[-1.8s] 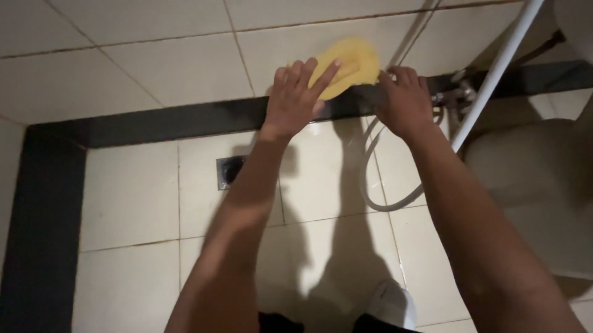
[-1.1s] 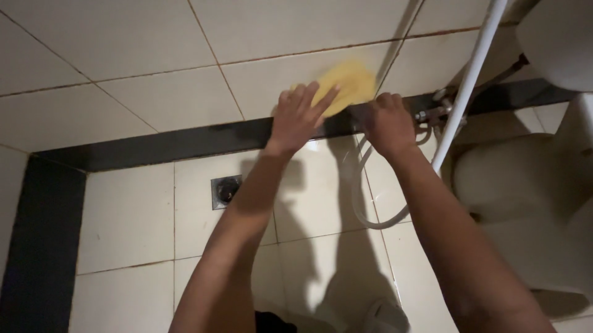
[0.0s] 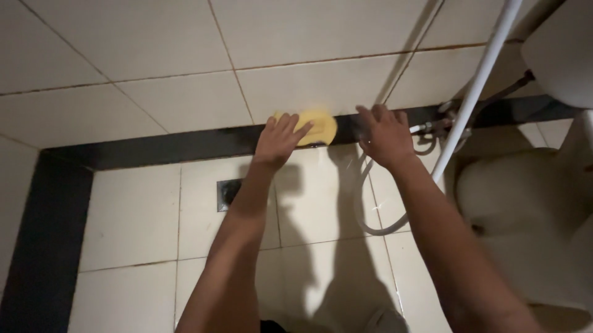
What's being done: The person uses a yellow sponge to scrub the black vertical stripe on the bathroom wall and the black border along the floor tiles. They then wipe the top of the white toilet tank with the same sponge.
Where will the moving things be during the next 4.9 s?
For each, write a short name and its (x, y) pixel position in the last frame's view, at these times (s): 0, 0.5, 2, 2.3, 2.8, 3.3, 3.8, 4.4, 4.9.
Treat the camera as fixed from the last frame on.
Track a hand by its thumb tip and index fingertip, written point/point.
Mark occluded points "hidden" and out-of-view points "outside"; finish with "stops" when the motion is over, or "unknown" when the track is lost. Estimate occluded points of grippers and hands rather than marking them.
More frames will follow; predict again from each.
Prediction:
yellow sponge: (310, 128) (295, 58) hidden hidden hidden hidden hidden hidden hidden
left hand: (292, 135)/(310, 118) (278, 75)/(284, 46) unknown
right hand: (361, 139)/(360, 109) (317, 77)/(315, 39) unknown

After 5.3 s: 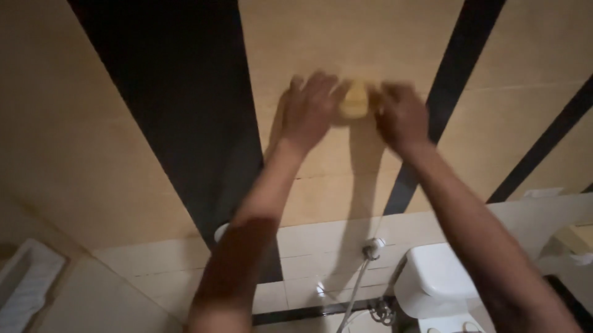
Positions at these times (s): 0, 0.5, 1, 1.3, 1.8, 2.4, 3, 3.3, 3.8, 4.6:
yellow sponge: (354, 99) (379, 73) (383, 95) (448, 4) (486, 26) (437, 130) (501, 4) (477, 72) (432, 142) (415, 191)
left hand: (331, 99)/(347, 80) (350, 73)/(368, 54) (356, 97)/(373, 79) (413, 26)/outside (439, 45)/(482, 11) (413, 136)/(430, 122) (463, 14)/outside (445, 82)/(477, 62) (409, 150)/(429, 132) (392, 204)/(409, 187)
right hand: (381, 106)/(374, 89) (402, 70)/(399, 50) (402, 101)/(400, 76) (470, 29)/outside (501, 44)/(502, 17) (454, 134)/(448, 116) (527, 11)/outside (494, 71)/(492, 55) (454, 138)/(443, 122) (431, 198)/(422, 181)

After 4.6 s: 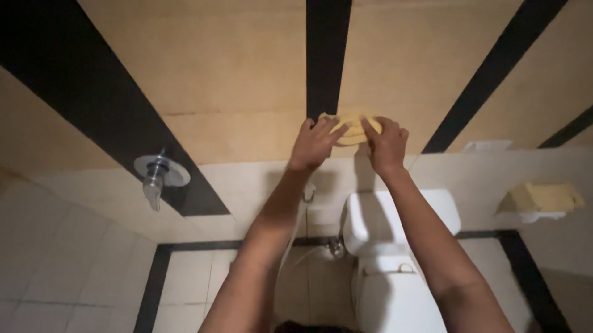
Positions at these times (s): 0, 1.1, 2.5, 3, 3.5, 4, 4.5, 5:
yellow sponge: (354, 130) (352, 152) (401, 43) (394, 11) outside (390, 98) (401, 137) outside
left hand: (327, 141)/(347, 123) (332, 162)/(340, 148) (351, 63)/(389, 37) (357, 21)/outside outside (365, 113)/(381, 98) (377, 143)/(393, 129) outside
right hand: (373, 139)/(363, 118) (371, 159)/(359, 141) (424, 73)/(417, 33) (421, 25)/outside outside (406, 116)/(401, 87) (416, 144)/(409, 123) outside

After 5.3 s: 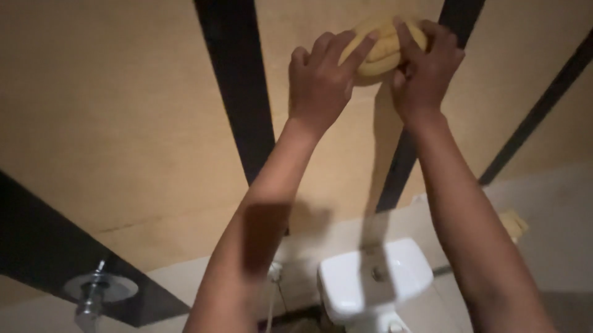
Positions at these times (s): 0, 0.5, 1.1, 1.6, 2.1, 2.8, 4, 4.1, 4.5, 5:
yellow sponge: (382, 50) (394, 163) (415, 226) (433, 124) (408, 118) (404, 109) (398, 113) (395, 116) (399, 128) (412, 123)
left hand: (345, 63)/(373, 33) (371, 173)/(386, 161) (394, 233)/(405, 221) (393, 138)/(430, 124) (384, 134)/(404, 108) (389, 132)/(399, 103) (380, 135)/(390, 110) (378, 133)/(390, 108) (379, 134)/(384, 119) (392, 138)/(408, 113)
right hand: (407, 69)/(397, 29) (408, 176)/(402, 150) (424, 231)/(419, 217) (455, 137)/(454, 112) (409, 141)/(420, 99) (414, 128)/(417, 95) (422, 138)/(412, 97) (422, 141)/(410, 99) (429, 138)/(420, 127) (438, 138)/(427, 111)

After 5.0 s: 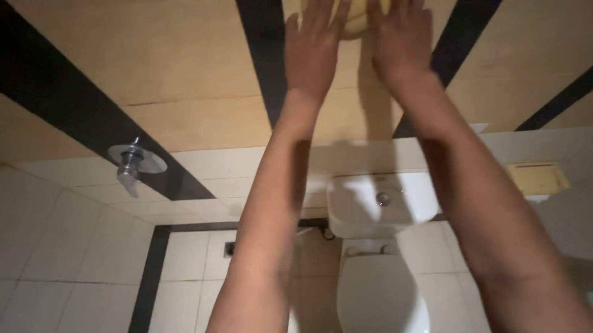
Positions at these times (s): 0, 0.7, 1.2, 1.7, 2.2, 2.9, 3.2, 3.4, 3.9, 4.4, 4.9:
yellow sponge: (355, 13) (346, 7) outside outside outside (429, 56) (413, 108) (404, 142) (400, 109) (408, 145) (378, 169)
left hand: (328, 30)/outside (328, 24)/outside outside outside unknown
right hand: (393, 38)/outside (375, 30)/outside outside outside outside (443, 78)/(439, 58) (425, 122)/(422, 107) (415, 150)/(410, 136) (415, 125)/(410, 105) (424, 158)/(421, 139) (396, 177)/(384, 159)

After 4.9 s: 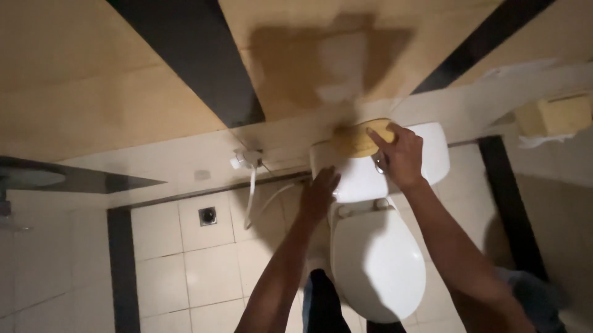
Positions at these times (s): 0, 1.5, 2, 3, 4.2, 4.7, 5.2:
yellow sponge: (361, 138) outside outside outside outside outside outside
left hand: (334, 196)/(339, 172) (415, 32)/outside outside outside outside outside outside
right hand: (383, 146)/(369, 127) outside outside outside outside outside outside

